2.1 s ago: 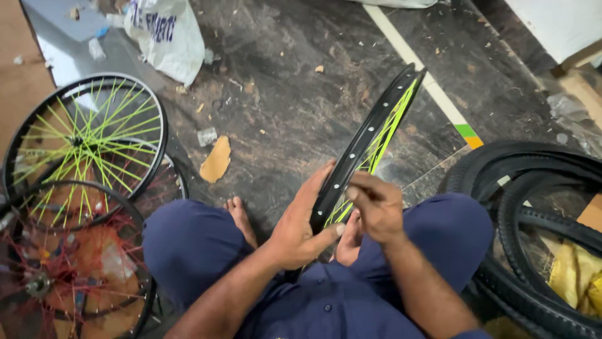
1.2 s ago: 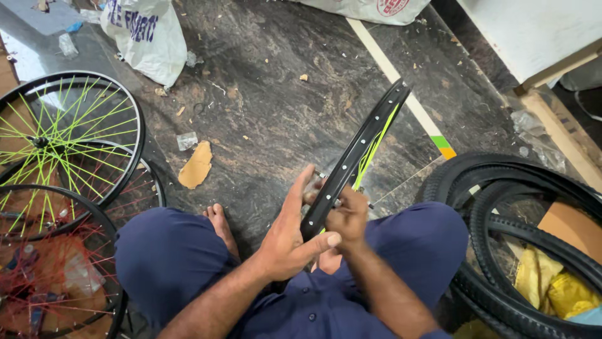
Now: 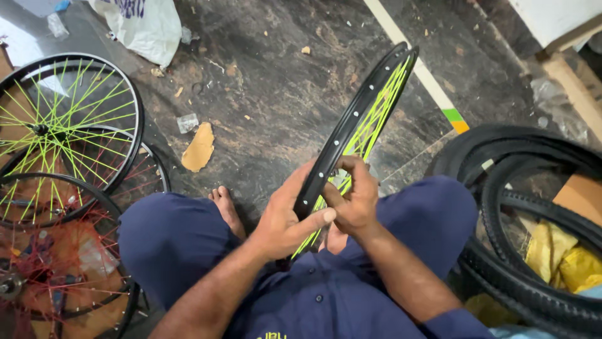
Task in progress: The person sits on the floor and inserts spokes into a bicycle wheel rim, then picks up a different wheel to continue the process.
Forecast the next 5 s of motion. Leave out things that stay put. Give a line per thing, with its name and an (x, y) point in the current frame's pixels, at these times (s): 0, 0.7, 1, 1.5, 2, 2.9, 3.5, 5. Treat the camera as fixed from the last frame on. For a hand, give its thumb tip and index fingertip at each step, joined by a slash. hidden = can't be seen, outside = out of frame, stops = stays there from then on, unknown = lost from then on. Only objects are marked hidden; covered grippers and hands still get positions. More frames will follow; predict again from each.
black bicycle wheel with neon green spokes: (352, 149) (310, 151) (321, 149) (328, 150) (323, 148) (324, 149) (323, 137) (331, 135)
small round silver spoke key: (337, 177) hidden hidden hidden hidden hidden (322, 179) hidden
left hand: (333, 217)/(325, 164) (293, 209)/(277, 161) (304, 214)/(291, 162) (310, 215)/(300, 165) (306, 214)/(293, 163) (313, 212)/(299, 161) (318, 216)/(288, 146) (319, 220)/(288, 151)
right hand: (324, 179)/(332, 159) (362, 220)/(367, 215) (356, 220)/(360, 215) (356, 219)/(359, 215) (358, 220)/(361, 217) (457, 166)/(459, 161) (306, 177)/(320, 171) (302, 169)/(318, 166)

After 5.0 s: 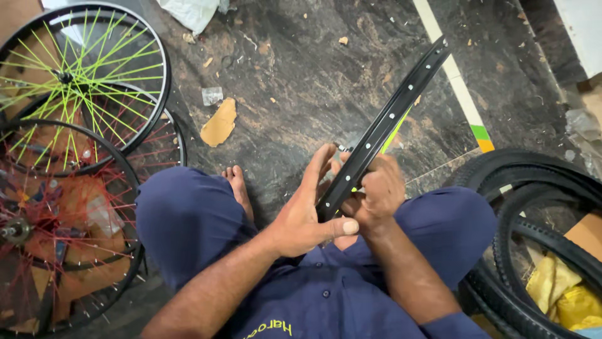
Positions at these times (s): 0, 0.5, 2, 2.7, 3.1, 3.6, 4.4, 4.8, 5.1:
black bicycle wheel with neon green spokes: (376, 141) (373, 141) (381, 154) (376, 160) (369, 154) (371, 153) (368, 148) (363, 143) (364, 145)
small round silver spoke key: hidden hidden hidden hidden hidden (369, 179) (365, 170) (363, 165) (355, 169)
left hand: (349, 228)/(324, 148) (352, 215)/(329, 214) (311, 257)/(294, 235) (313, 261)/(296, 241) (312, 253)/(294, 232) (311, 252)/(292, 235) (312, 246)/(298, 229) (310, 245)/(293, 228) (308, 244)/(291, 224)
right hand: (337, 170)/(355, 171) (346, 201)/(332, 178) (346, 172)/(364, 176) (349, 175)/(354, 156) (355, 183)/(346, 160) (370, 181)/(366, 163) (339, 157)/(342, 139) (331, 157)/(348, 141) (355, 172)/(361, 153)

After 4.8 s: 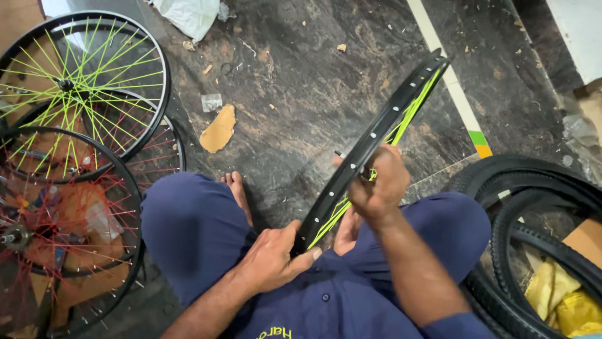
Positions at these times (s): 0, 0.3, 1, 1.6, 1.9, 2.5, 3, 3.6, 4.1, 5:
black bicycle wheel with neon green spokes: (367, 153) (367, 154) (370, 160) (355, 164) (360, 160) (368, 164) (372, 160) (370, 162) (367, 166) (372, 162)
small round silver spoke key: (367, 174) (359, 178) (360, 188) (377, 168) (360, 174) (363, 187) hidden hidden hidden hidden
left hand: (316, 253)/(299, 236) (314, 252)/(297, 233) (325, 254)/(306, 221) (318, 231)/(303, 205) (314, 249)/(300, 223) (317, 251)/(305, 228) (317, 246)/(302, 230) stops
right hand: (336, 166)/(352, 151) (360, 180)/(364, 162) (340, 180)/(360, 164) (368, 180)/(386, 164) (362, 176)/(357, 167) (360, 192)/(369, 182) (355, 188)/(354, 166) (352, 189)/(350, 169) (338, 171)/(344, 155) (360, 194)/(353, 169)

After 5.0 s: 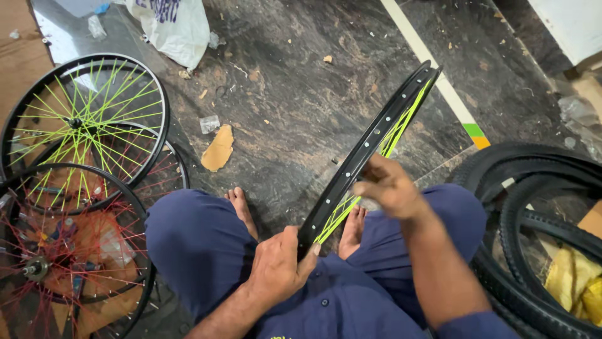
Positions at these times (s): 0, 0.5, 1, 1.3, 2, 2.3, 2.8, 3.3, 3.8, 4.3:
black bicycle wheel with neon green spokes: (369, 160) (368, 157) (374, 159) (368, 158) (310, 136) (304, 110) (299, 98) (301, 119) stops
small round silver spoke key: hidden hidden (364, 185) (356, 179) (523, 187) (506, 211) (459, 158) (432, 127) (443, 114) (430, 116)
left hand: (318, 247)/(300, 235) (321, 246)/(302, 235) (318, 251)/(302, 235) (322, 248)/(304, 220) (290, 162)/(273, 136) (274, 148)/(254, 140) (289, 152)/(263, 156) (383, 79)/(381, 58) (400, 80)/(389, 53) (416, 78)/(395, 37)
right hand: (352, 191)/(344, 168) (331, 169)/(337, 157) (337, 180)/(356, 173) (346, 183)/(357, 178) (528, 192)/(527, 191) (512, 218)/(512, 217) (433, 183)/(435, 185) (429, 131)/(435, 130) (436, 121)/(448, 113) (429, 119)/(445, 111)

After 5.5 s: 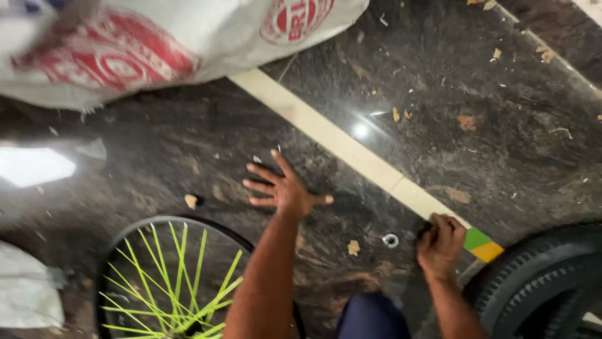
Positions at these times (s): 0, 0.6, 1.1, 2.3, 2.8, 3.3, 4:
black bicycle wheel with neon green spokes: (193, 297) (193, 297) (193, 297) (201, 298) (196, 325) (211, 309) (209, 314)
left hand: (331, 199)/(271, 153) outside/(154, 334) outside outside outside outside outside
right hand: (429, 224)/(433, 212) (437, 241)/(435, 232) (424, 329)/(424, 313) outside outside outside outside

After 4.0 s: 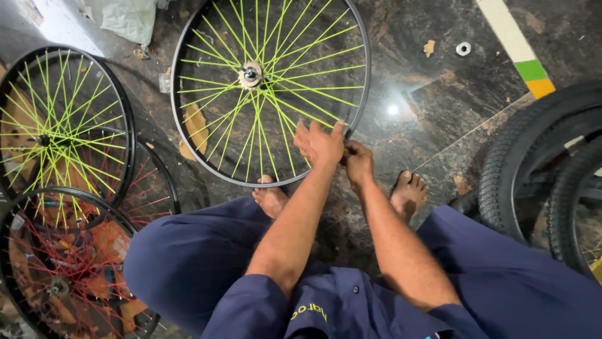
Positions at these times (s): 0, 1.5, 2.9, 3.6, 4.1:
black bicycle wheel with neon green spokes: (270, 85) (313, 186) (311, 190) (317, 175) (320, 181)
left hand: (342, 123)/(318, 123) (311, 239)/(317, 237) (331, 268)/(334, 257) (326, 285)/(331, 282) (332, 296)/(337, 291)
right hand: (341, 150)/(338, 148) (248, 236)/(254, 216) (259, 306)/(270, 285) outside/(372, 336) outside

